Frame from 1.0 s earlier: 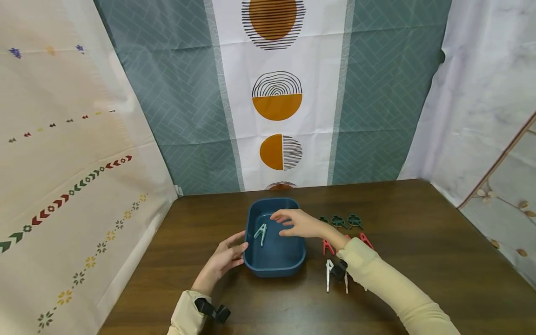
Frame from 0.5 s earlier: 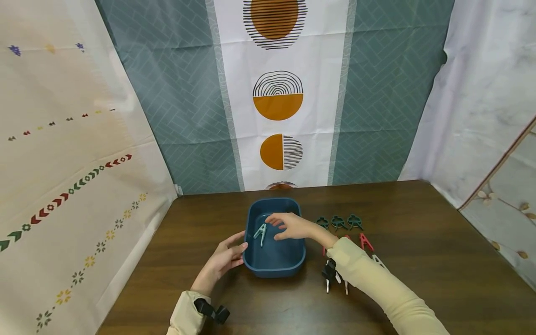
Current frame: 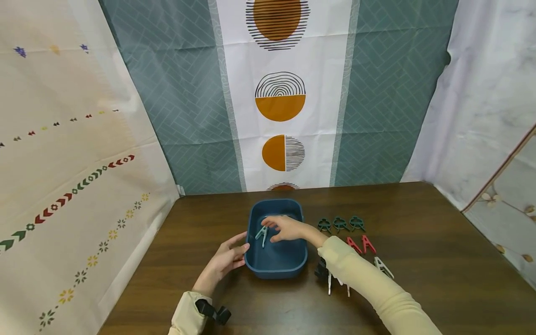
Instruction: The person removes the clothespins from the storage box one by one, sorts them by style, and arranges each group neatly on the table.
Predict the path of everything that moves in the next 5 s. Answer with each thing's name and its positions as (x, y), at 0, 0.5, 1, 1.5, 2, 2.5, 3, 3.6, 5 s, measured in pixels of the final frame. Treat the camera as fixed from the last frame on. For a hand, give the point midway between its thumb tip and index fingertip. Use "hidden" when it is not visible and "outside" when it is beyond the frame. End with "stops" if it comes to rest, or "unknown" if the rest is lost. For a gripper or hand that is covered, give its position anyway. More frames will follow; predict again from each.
mint green clothespin: (263, 234) (263, 234) (265, 240) (266, 243) (267, 243) (279, 249) (266, 252) (266, 252) (310, 237)
right hand: (263, 233) (261, 232) (265, 240) (267, 240) (273, 241) (281, 243) (265, 238) (262, 252) (307, 234)

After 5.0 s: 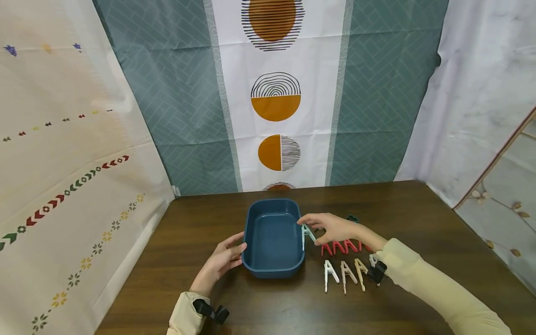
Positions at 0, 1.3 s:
mint green clothespin: (307, 235) (361, 245)
right hand: (304, 233) (357, 246)

